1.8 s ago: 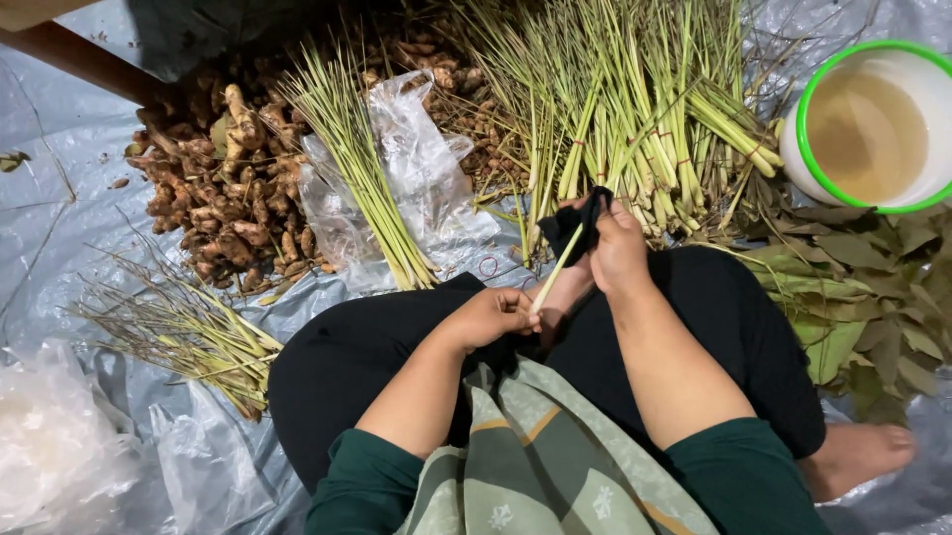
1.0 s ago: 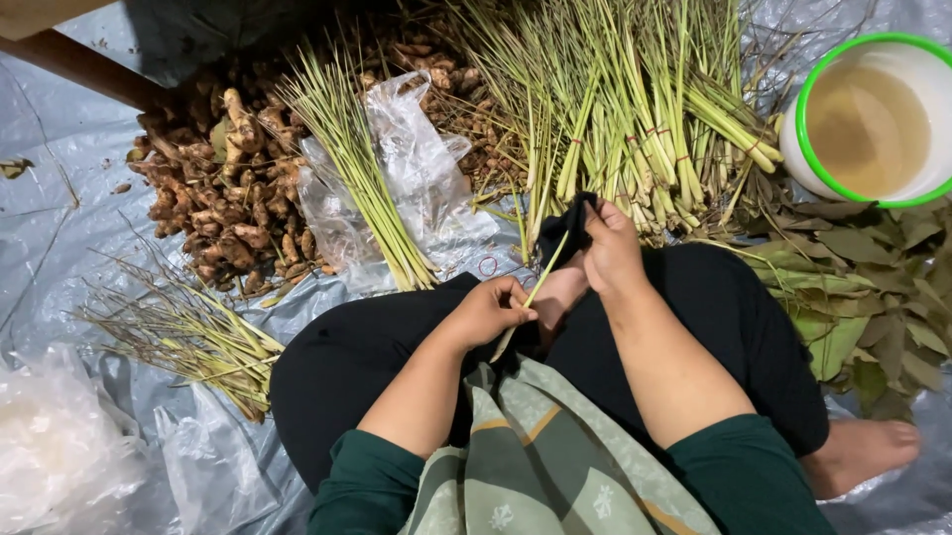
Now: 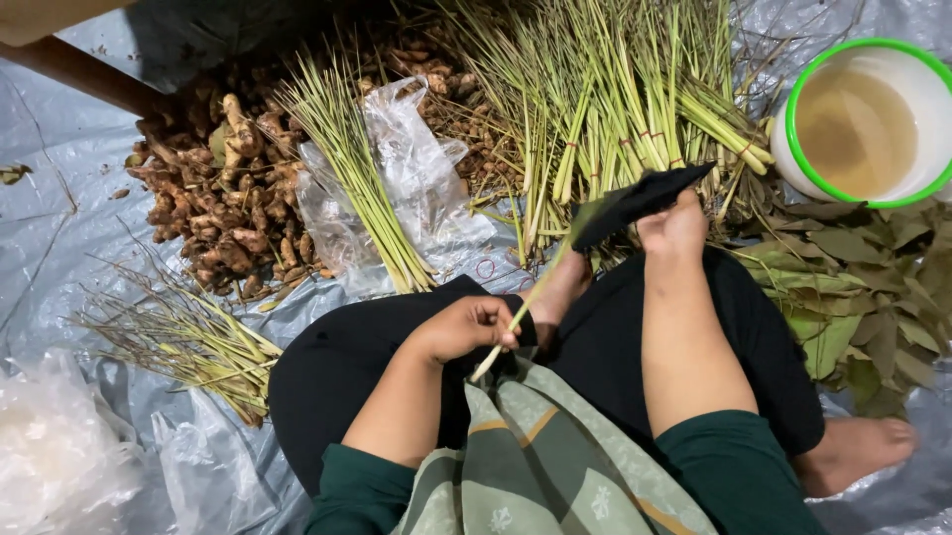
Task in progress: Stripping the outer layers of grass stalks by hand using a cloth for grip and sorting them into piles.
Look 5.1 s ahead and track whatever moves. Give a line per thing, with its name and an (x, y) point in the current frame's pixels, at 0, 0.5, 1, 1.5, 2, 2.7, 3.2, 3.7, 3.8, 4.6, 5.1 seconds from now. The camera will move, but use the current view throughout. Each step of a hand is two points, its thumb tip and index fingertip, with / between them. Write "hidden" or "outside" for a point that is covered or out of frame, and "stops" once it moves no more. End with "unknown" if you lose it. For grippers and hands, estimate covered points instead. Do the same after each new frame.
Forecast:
black cloth: (637, 202) (536, 244) (583, 221) (554, 242) (628, 202) (547, 251) (638, 209) (470, 279) (460, 284) (460, 285) (485, 311)
single lemongrass stalk: (556, 260) (545, 244) (571, 249) (557, 253) (526, 250) (549, 255) (573, 265) (423, 200) (394, 212) (381, 180) (351, 188)
left hand: (513, 341)/(515, 326) (516, 303)/(524, 298) (527, 324)/(533, 323) (525, 321)/(528, 317) (510, 307)/(518, 306) (522, 312)/(528, 314) (518, 333)/(521, 333) (471, 256)/(465, 255) (448, 250)/(446, 252) (464, 260)/(455, 242) (449, 251)/(446, 235)
right hand: (679, 176)/(674, 174) (568, 215)/(563, 213) (614, 186)/(612, 194) (583, 199)/(587, 204) (656, 169)/(649, 167) (569, 210)/(566, 211) (690, 180)/(687, 175) (466, 284)/(478, 288) (466, 288)/(482, 289) (475, 281)/(479, 285) (503, 263)/(497, 258)

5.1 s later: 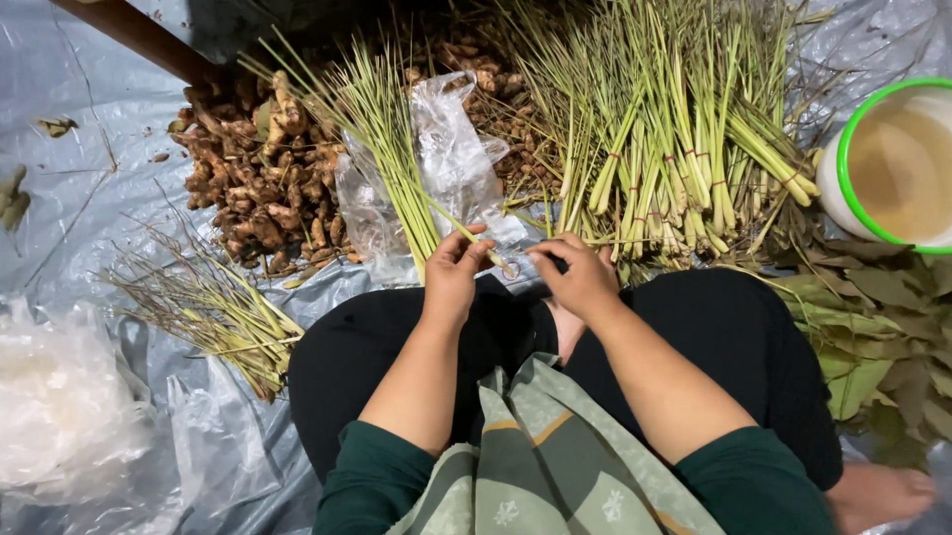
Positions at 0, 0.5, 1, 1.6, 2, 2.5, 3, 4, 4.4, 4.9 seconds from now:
black cloth: (513, 302) (513, 302) (513, 302) (536, 279) (611, 218) (783, 215) (748, 204) (763, 202) (795, 206) (784, 200)
single lemongrass stalk: (394, 171) (409, 191) (387, 202) (358, 170) hidden hidden hidden hidden hidden hidden
left hand: (483, 243)/(481, 227) (498, 247)/(496, 242) (486, 245)/(485, 234) (424, 249)/(395, 225) (418, 252)/(393, 231) (435, 247)/(426, 232) (573, 226)/(527, 210) (599, 267)/(594, 261) (540, 208)/(507, 178) (617, 276)/(597, 288)
right hand: (535, 261)/(529, 255) (518, 269)/(522, 263) (544, 252)/(550, 253) (551, 262)/(540, 226) (691, 180)/(666, 183) (844, 224)/(827, 203) (776, 205)/(766, 203) (779, 210)/(767, 208) (813, 216)/(797, 207) (799, 213)/(783, 204)

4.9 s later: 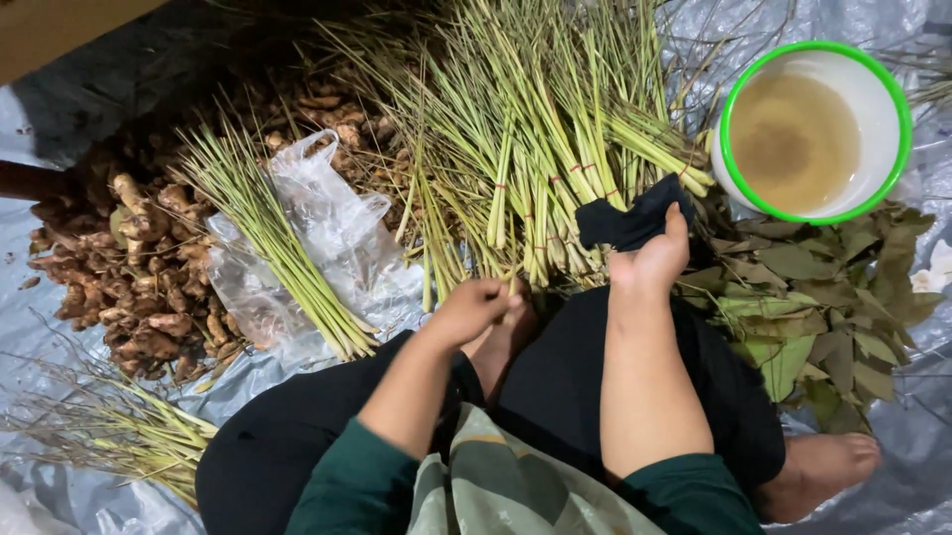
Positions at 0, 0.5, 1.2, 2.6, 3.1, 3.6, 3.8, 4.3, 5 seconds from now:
black cloth: (629, 215) (629, 213) hidden hidden (551, 262) (563, 201) (555, 216) (477, 279) (466, 317)
single lemongrass stalk: hidden hidden hidden hidden hidden (431, 181) (432, 174) (430, 214) (386, 262)
left hand: (516, 303)/(500, 317) (450, 271)/(445, 249) (506, 230)/(487, 196) (543, 243)/(506, 205) (505, 232)/(507, 224) (489, 271)/(477, 240) (469, 282)/(466, 253) (448, 320)/(461, 305) (442, 318)/(434, 305)
right hand: (679, 202)/(664, 195) (685, 201)/(669, 193) (568, 233)/(562, 225) (590, 202)/(599, 202) (522, 241)/(522, 237) (591, 173)/(591, 162) (583, 201)/(586, 195) (498, 270)/(489, 257) (475, 295)/(474, 289)

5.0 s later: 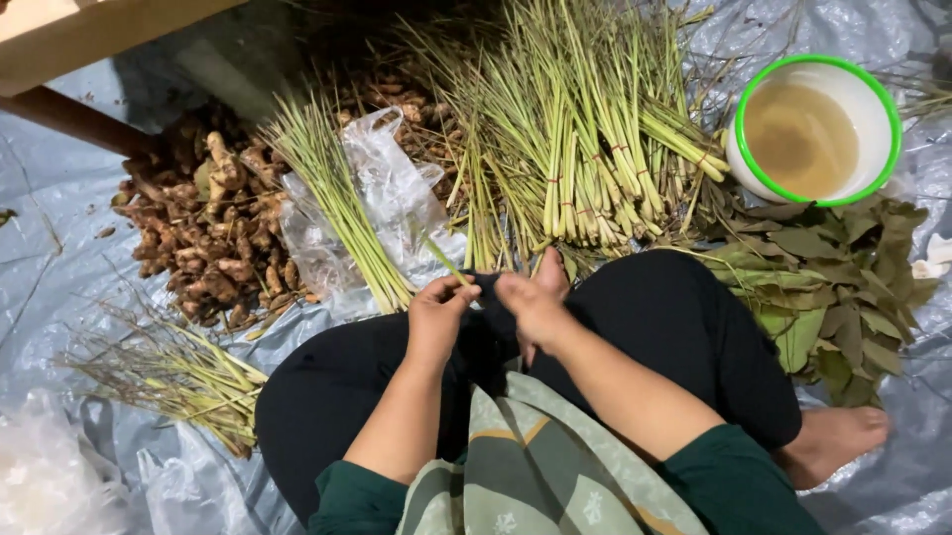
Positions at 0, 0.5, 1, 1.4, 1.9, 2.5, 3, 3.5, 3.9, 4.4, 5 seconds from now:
black cloth: (489, 302) (482, 278) (494, 251) (486, 262) (532, 264) (543, 255) (622, 217) (697, 209) (489, 270) (488, 278) (569, 241)
single lemongrass stalk: (424, 238) (384, 233) (475, 230) (498, 225) (534, 259) (542, 255) (585, 253) (464, 299) (470, 214) (492, 238) (545, 262)
left hand: (478, 289)/(470, 277) (475, 279)/(467, 266) (484, 293)/(490, 281) (488, 298)/(491, 296) (509, 328)/(515, 325) (531, 329)/(529, 317) (523, 347)/(520, 344) (466, 312)/(466, 308) (475, 288)/(481, 285) (495, 304)/(492, 308) (500, 337)/(497, 339)
right hand: (502, 278)/(500, 274) (483, 282)/(488, 297) (497, 265)/(492, 268) (493, 270)/(487, 253) (547, 230)/(537, 244) (554, 221)/(547, 230) (647, 179)/(631, 185) (755, 185)/(716, 195) (491, 262)/(496, 254) (489, 272)/(493, 273) (584, 201)/(575, 206)

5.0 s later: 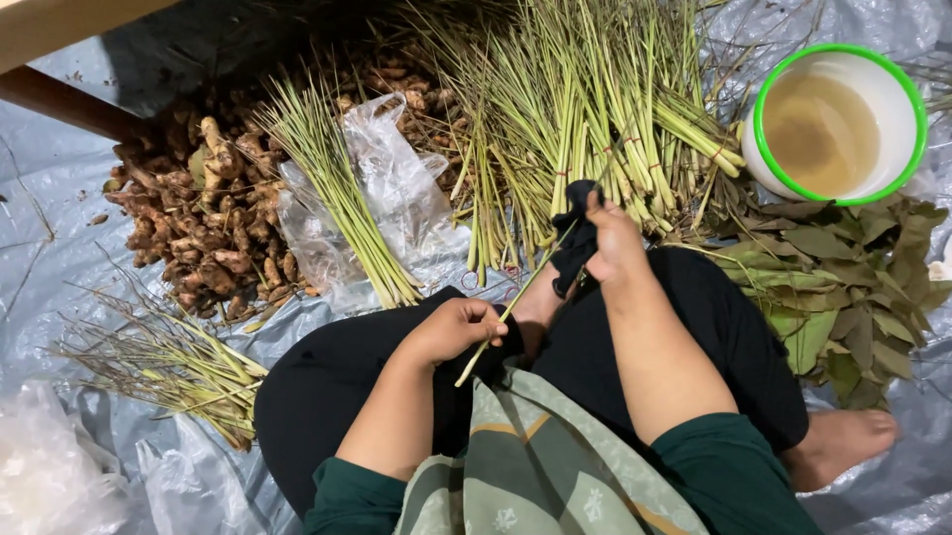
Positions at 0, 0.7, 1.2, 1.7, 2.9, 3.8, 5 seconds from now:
black cloth: (574, 235) (662, 205) (464, 297) (462, 337) (513, 336) (513, 336) hidden
single lemongrass stalk: (550, 256) (444, 296) (415, 217) (261, 221) hidden hidden hidden
banded lemongrass bundle: (565, 146) (565, 146) (565, 146) (565, 146) (571, 150) (593, 161) (453, 221)
left hand: (505, 331)/(501, 333) (443, 318)/(442, 318) (465, 278)/(455, 276) (344, 254)/(320, 242) (381, 270)/(336, 247) (421, 251)/(417, 243) (482, 271)/(497, 275)
right hand: (590, 194)/(581, 200) (715, 178)/(688, 174) (462, 296)/(453, 305) (469, 338)/(471, 322) (554, 223)/(588, 195) (582, 259)/(585, 245) (481, 304)/(489, 303)

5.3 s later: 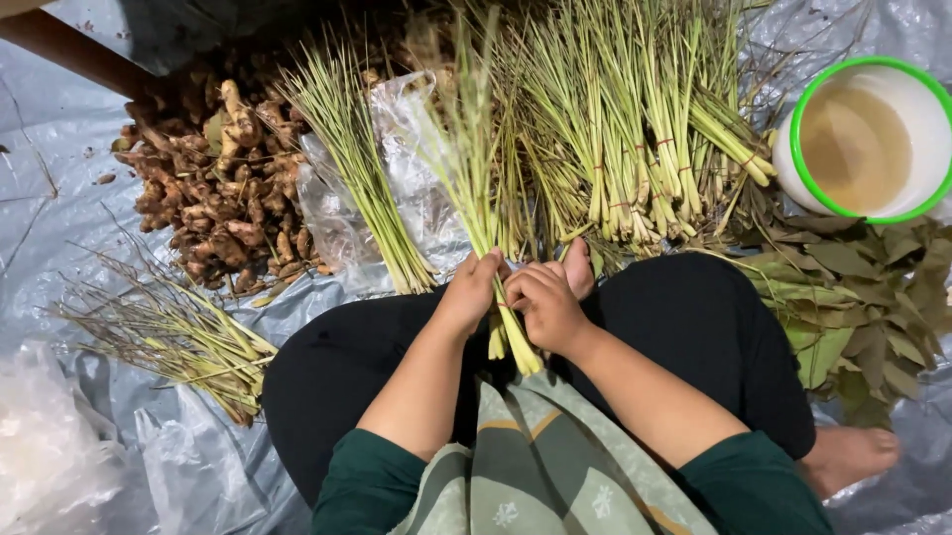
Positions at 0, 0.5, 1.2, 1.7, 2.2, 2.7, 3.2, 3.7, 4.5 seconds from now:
banded lemongrass bundle: (479, 215) (481, 210) (441, 205) (457, 190) (458, 191) (463, 191) (463, 196) (397, 195) (461, 192)
left hand: (493, 245)/(504, 269) (496, 244)/(506, 269) (464, 230)/(478, 255) (516, 271)/(503, 246) (518, 274)/(498, 250) (502, 252)/(493, 245) (503, 249)/(494, 242) (471, 234)/(450, 221) (499, 258)/(496, 247)
right hand: (507, 292)/(512, 307) (509, 290)/(513, 305) (509, 308)/(514, 318) (525, 281)/(533, 284) (521, 290)/(522, 291) (533, 292)/(532, 312) (539, 281)/(544, 303) (509, 301)/(532, 300) (554, 260)/(548, 249)

